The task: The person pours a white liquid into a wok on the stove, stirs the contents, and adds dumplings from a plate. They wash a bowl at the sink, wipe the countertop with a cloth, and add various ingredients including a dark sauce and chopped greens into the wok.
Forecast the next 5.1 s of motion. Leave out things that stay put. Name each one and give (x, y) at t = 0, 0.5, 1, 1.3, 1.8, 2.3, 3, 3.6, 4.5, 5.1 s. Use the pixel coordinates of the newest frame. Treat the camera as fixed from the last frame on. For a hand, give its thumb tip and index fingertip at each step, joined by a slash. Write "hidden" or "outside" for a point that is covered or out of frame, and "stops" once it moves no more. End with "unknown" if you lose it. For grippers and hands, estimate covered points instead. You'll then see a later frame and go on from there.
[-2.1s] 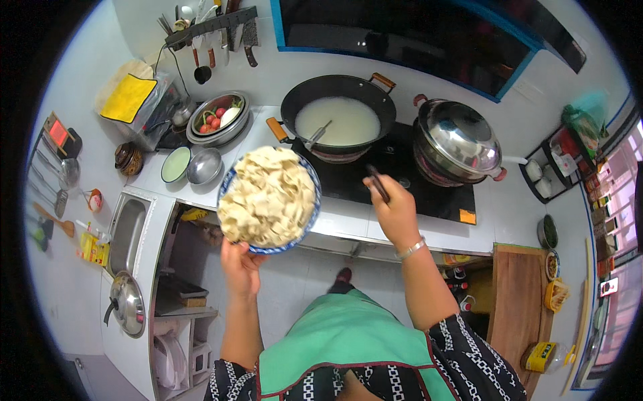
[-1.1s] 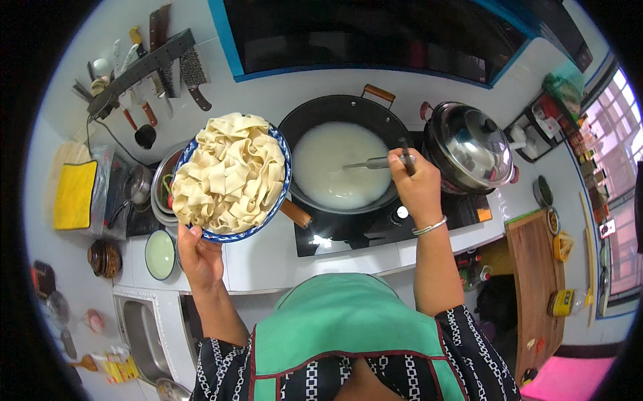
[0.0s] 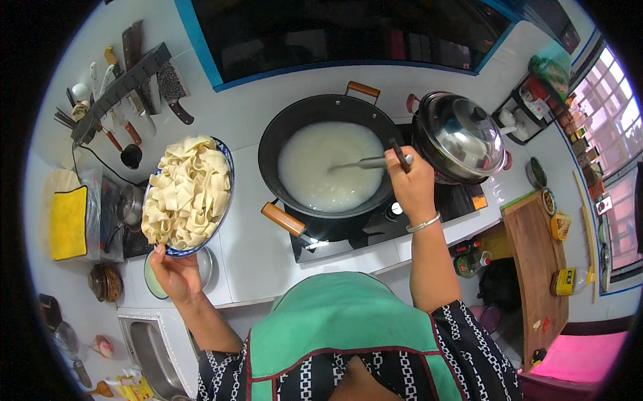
blue-patterned plate of wide noodles: (188, 195) (181, 195) (184, 194) (189, 194) (188, 194) (192, 191) (215, 181) (211, 179) (221, 187) (223, 251)
pair of long dark chopsticks: (399, 155) (403, 162) (412, 170) (421, 164) (406, 157) (403, 176) (377, 277) (493, 214) (426, 195) (292, 318)
long steel ladle: (366, 163) (370, 166) (372, 174) (390, 160) (375, 159) (373, 169) (350, 210) (349, 219) stops
left hand: (156, 249)/(161, 224) (153, 250)/(155, 226) (155, 249)/(158, 226) (158, 246)/(163, 222) (158, 247)/(161, 225) (160, 244)/(163, 220) (175, 225)/(177, 207) (174, 219)/(174, 197) (181, 232)/(185, 203) (203, 280)/(206, 251)
right hand: (389, 157)/(394, 158) (393, 161)/(397, 161) (398, 166)/(403, 166) (408, 158)/(412, 156) (395, 157)/(400, 155) (396, 178)/(401, 167) (359, 280)/(349, 270) (496, 182)/(478, 196) (450, 185)/(432, 177) (361, 317)/(346, 301)

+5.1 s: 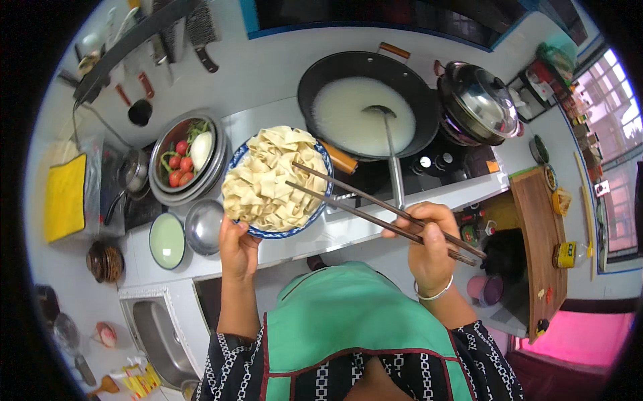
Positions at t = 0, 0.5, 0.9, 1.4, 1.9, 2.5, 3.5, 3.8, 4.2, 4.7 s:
blue-patterned plate of wide noodles: (277, 181) (269, 228) (273, 217) (261, 211) (261, 211) (261, 211) hidden hidden hidden hidden
pair of long dark chopsticks: (387, 214) (340, 246) (327, 239) (308, 225) (308, 225) (308, 225) hidden hidden hidden hidden
shallow steel bowl: (206, 227) (206, 227) (206, 227) (206, 227) (200, 234) (159, 363) (147, 356) (140, 359) stops
white and pink dish scrubber: (106, 336) (106, 336) (106, 336) (106, 336) (106, 336) (106, 336) (106, 336) (106, 336) (110, 335) (133, 341)
left hand: (243, 222)/(244, 195) (267, 251)/(265, 241) (271, 240)/(268, 231) (265, 240)/(266, 234) (226, 244)/(232, 243) (195, 342)/(200, 337) (168, 357)/(172, 356) (170, 352)/(173, 343) stops
right hand: (431, 226)/(416, 212) (355, 239)/(347, 238) (336, 233)/(330, 232) (310, 237)/(305, 237) (288, 261)/(284, 261) (191, 317)/(195, 320) (175, 328)/(178, 328) (156, 321)/(156, 317) (117, 326)/(107, 319) (140, 330)/(133, 327)

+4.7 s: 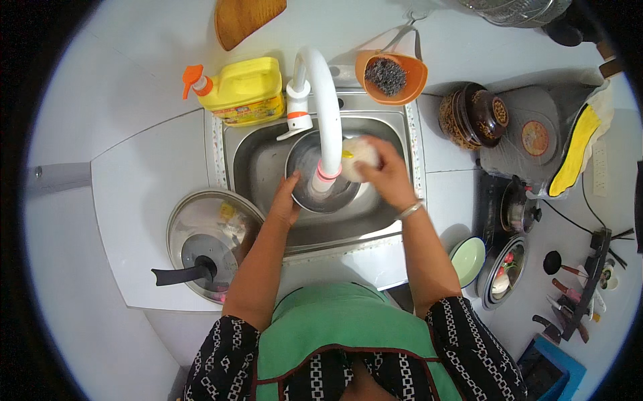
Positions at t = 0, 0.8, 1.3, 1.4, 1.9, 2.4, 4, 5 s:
shallow steel bowl: (320, 172) (317, 178) (317, 192) (316, 177) (328, 181) (322, 190) (320, 192) (309, 181)
white and pink dish scrubber: (359, 158) (308, 211) (326, 202) (327, 202) (329, 200) (332, 197) (360, 190) (397, 86)
left hand: (293, 170)/(305, 169) (290, 172)/(295, 170) (296, 186)/(299, 187) (297, 181)/(298, 179) (299, 186)/(299, 178) (294, 180)/(296, 180) (314, 192)/(300, 170) (310, 200)/(296, 174)
right hand: (365, 161)/(368, 134) (316, 221)/(309, 207) (329, 217)/(321, 209) (323, 211)/(316, 201) (313, 214)/(309, 206) (330, 219)/(323, 206) (357, 182)/(361, 176) (304, 143)/(308, 140)

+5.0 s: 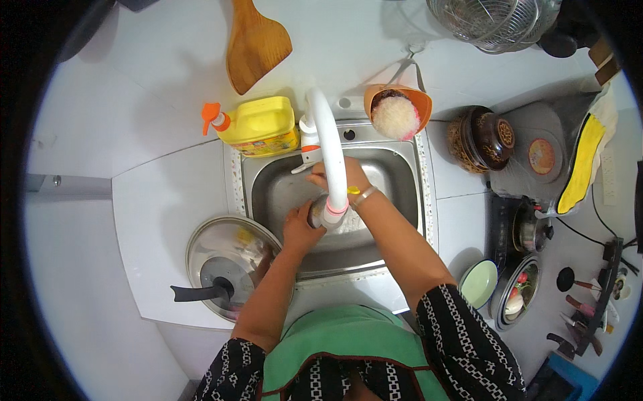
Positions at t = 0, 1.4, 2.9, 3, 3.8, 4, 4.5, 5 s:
shallow steel bowl: (321, 211) (480, 276) (469, 235) stops
small glass lid with black knob: (535, 231) (535, 231) (535, 231) (535, 231) (535, 231) (535, 231) (538, 236) (530, 280)
left hand: (323, 228)/(310, 202) (453, 246)/(449, 223) (281, 171)/(286, 163) (329, 228)/(328, 223) (483, 304)/(484, 297) (514, 287)/(516, 279) (542, 240)/(553, 231) (530, 286)/(541, 283)
right hand: (317, 175)/(320, 171) (464, 297)/(465, 291) (385, 233)/(377, 226) (391, 246)/(393, 237) (480, 319)/(481, 310) (502, 308)/(503, 299) (539, 254)/(542, 248) (535, 306)/(537, 300)

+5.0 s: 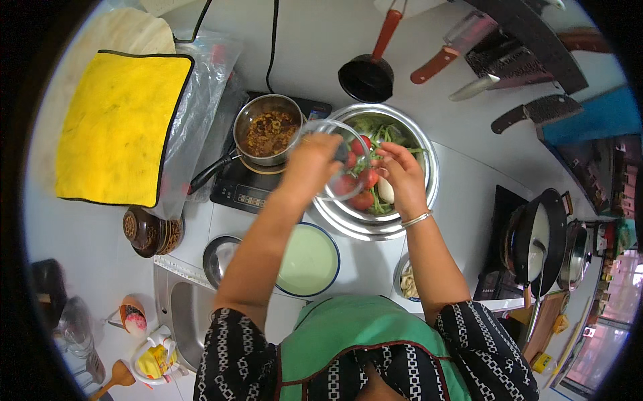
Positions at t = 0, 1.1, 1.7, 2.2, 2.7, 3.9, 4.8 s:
green enamel bowl with blue rim: (305, 260) (301, 258) (307, 175) (306, 136) (296, 121) (312, 262) (305, 266)
small glass lid with black knob: (330, 159) (359, 194) (359, 194) (359, 194) (359, 194) (359, 194) (264, 125)
left hand: (337, 166)/(340, 138) (274, 284)/(264, 271) (265, 198)/(264, 181) (274, 166)/(277, 157) (283, 163)/(289, 154) (281, 280)/(273, 269) (274, 146)/(262, 124)
right hand: (386, 157)/(381, 145) (340, 248)/(336, 233) (369, 162)/(361, 149) (357, 111)/(351, 105) (320, 78)/(327, 74) (349, 269)/(354, 261) (276, 129)/(272, 106)

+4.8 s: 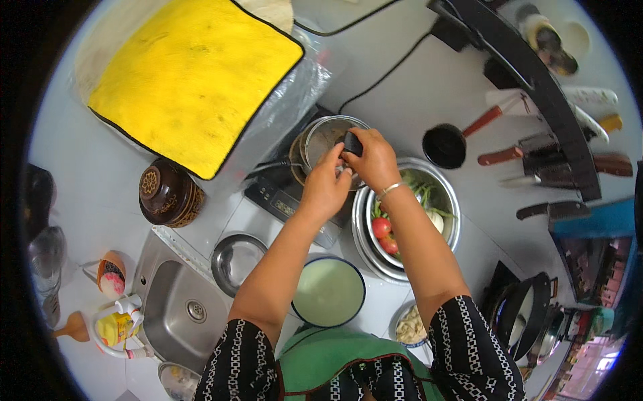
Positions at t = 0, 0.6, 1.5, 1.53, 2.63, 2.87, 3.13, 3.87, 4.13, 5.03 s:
shallow steel bowl: (239, 264) (239, 264) (254, 258) (267, 261) (337, 320) stops
green enamel bowl with blue rim: (328, 292) (328, 292) (326, 277) (326, 278) hidden hidden hidden hidden hidden hidden
left hand: (346, 171)/(340, 146) (331, 186)/(325, 165) (256, 288)/(262, 289) (262, 291)/(267, 291) outside outside outside outside outside outside
right hand: (350, 155)/(355, 133) (341, 160)/(351, 130) (349, 295)/(347, 292) (348, 296)/(346, 293) outside outside outside outside outside outside

